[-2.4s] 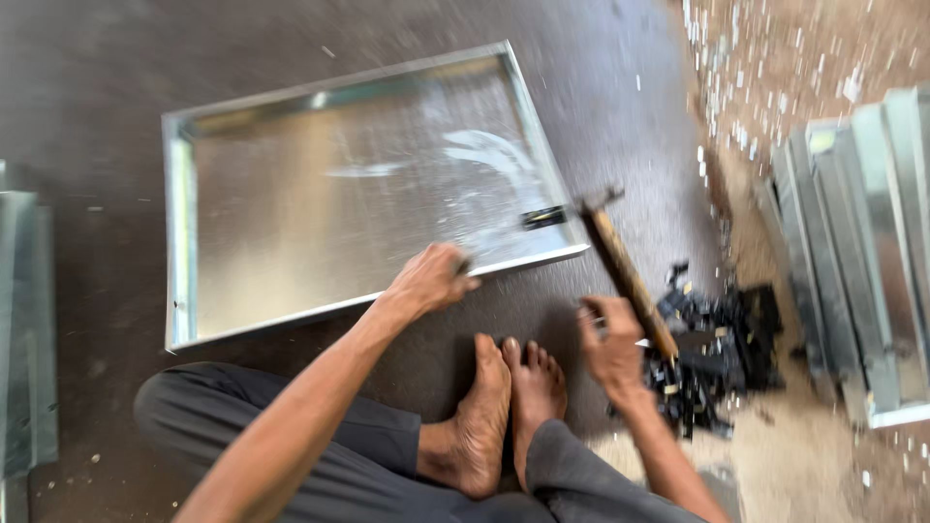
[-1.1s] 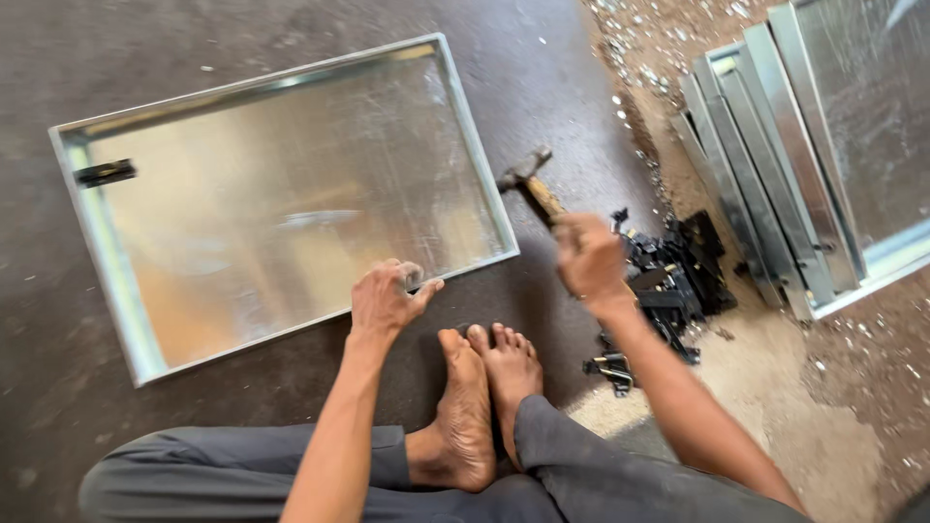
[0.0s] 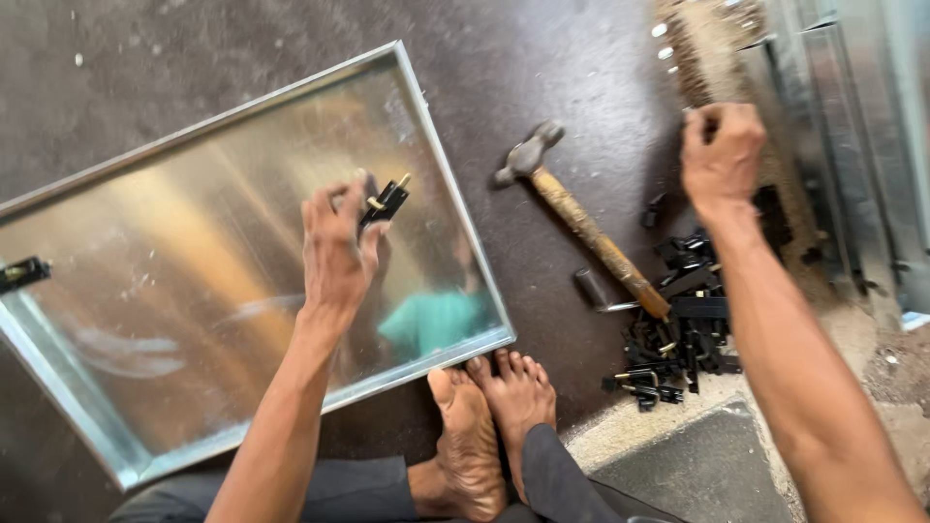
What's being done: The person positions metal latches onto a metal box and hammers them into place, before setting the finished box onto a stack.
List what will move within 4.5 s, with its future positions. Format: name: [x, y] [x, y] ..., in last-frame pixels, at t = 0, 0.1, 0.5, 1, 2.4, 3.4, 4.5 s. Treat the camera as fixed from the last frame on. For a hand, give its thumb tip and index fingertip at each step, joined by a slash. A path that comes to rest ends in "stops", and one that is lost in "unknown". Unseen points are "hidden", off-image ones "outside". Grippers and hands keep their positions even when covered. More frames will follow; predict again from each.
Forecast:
wooden-handled hammer: [581, 225] [581, 225] [581, 225] [581, 225] [564, 168] [622, 88] [639, 83]
black latch with brass bolt: [384, 203] [371, 186] [378, 120] [393, 102] [412, 99] [397, 87] [427, 78]
short steel cylinder: [590, 288] [590, 288] [590, 288] [590, 288] [590, 288] hidden [411, 42]
left hand: [383, 231]/[366, 180] [367, 207]/[351, 165] [363, 120]/[361, 104] [386, 123]/[371, 101] [407, 113]/[393, 108] [414, 129]/[407, 104] [423, 60]/[419, 40]
right hand: [694, 114]/[702, 119] [704, 118]/[710, 123] [502, 87]/[498, 83] [424, 99]/[436, 100] [562, 227]/[570, 222] [608, 165]/[607, 202] [623, 166]/[613, 197]

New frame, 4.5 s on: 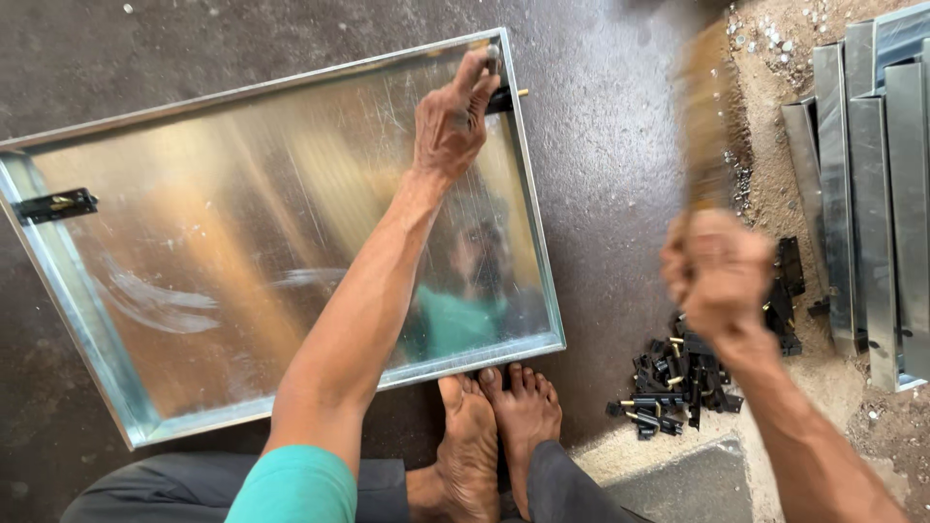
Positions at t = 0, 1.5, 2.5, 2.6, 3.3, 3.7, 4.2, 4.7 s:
shallow galvanized metal box: [298, 240] [298, 240] [298, 240] [298, 240] [298, 240] [298, 240] [292, 290] [289, 291]
wooden-handled hammer: [706, 138] [824, 231] [628, 86] [905, 133] [643, 284] [648, 302] stops
black latch with brass bolt: [500, 100] [500, 100] [500, 100] [500, 100] [521, 87] [493, 100] stops
short steel cylinder: [488, 62] [692, 188] [475, 49] [473, 61] [725, 208] stops
left hand: [490, 80]/[490, 59] [666, 190]/[672, 185] [488, 72]/[491, 41] [487, 78]/[489, 44] [506, 92]/[497, 71] [442, 236]/[440, 224] [415, 400]/[399, 398] [420, 376]/[394, 380]
right hand: [699, 224]/[675, 248] [791, 304]/[756, 329] [641, 190]/[630, 212] [768, 200]/[706, 200] [691, 310]/[690, 326] [755, 198]/[761, 196] [659, 215]/[667, 200] [673, 194]/[670, 189]

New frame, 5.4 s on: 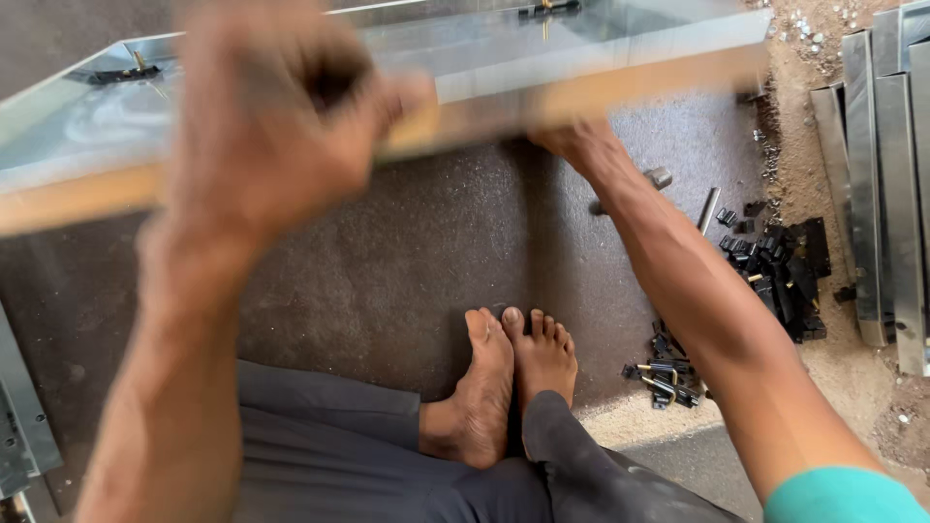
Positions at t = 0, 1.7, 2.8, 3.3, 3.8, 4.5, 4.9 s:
shallow galvanized metal box: [407, 87] hidden [381, 201] [375, 198] [379, 195] [373, 192] [369, 197]
wooden-handled hammer: [639, 196] [595, 76] [677, 40] [783, 37] [830, 81] [644, 87] [668, 159]
right hand: [533, 80]/[536, 59] [623, 197]/[610, 221] [663, 185]/[638, 205] [682, 165]/[655, 183] [673, 159]/[655, 175] [603, 181]/[598, 187] [678, 221]/[691, 245]

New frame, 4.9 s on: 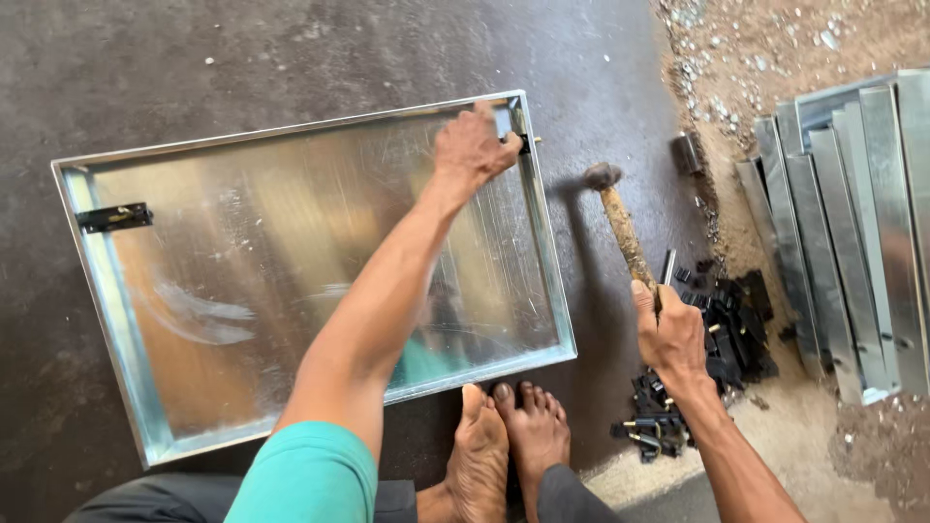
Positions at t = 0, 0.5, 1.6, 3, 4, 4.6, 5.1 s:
shallow galvanized metal box: hidden hidden hidden outside [657, 360] [321, 376] [335, 409]
wooden-handled hammer: [623, 232] [581, 253] stops
left hand: [509, 137]/[481, 125] [437, 398]/[434, 387] unknown
right hand: [634, 283]/[646, 301] [478, 381]/[485, 365] unknown

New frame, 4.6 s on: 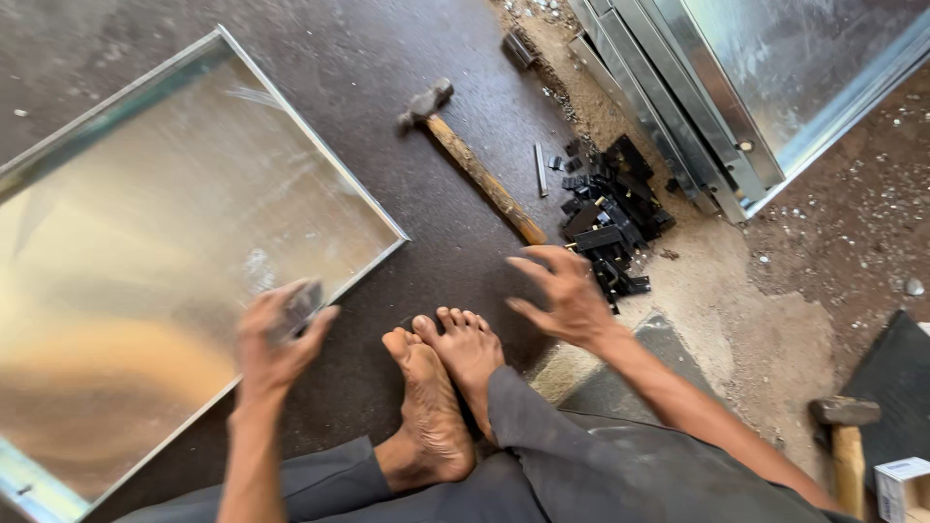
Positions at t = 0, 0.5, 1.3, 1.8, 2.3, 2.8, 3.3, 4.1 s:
shallow galvanized metal box: [153, 261] [172, 284] stops
black latch with brass bolt: hidden [607, 272] [285, 299] [285, 299] [285, 299] [285, 299] [305, 286] [308, 281]
left hand: [329, 310]/[302, 279] [366, 306]/[347, 291] [375, 318]/[361, 274] [408, 365]/[393, 323] [398, 359]/[380, 320] [405, 348]/[383, 311] [338, 329]/[322, 306] [357, 287]/[356, 279]
right hand: [509, 306]/[511, 263] [605, 296]/[608, 259] [520, 271]/[523, 260] [426, 358]/[428, 336] [458, 379]/[452, 357] [498, 282]/[498, 268] [579, 165]/[576, 166] [396, 250]/[384, 244]

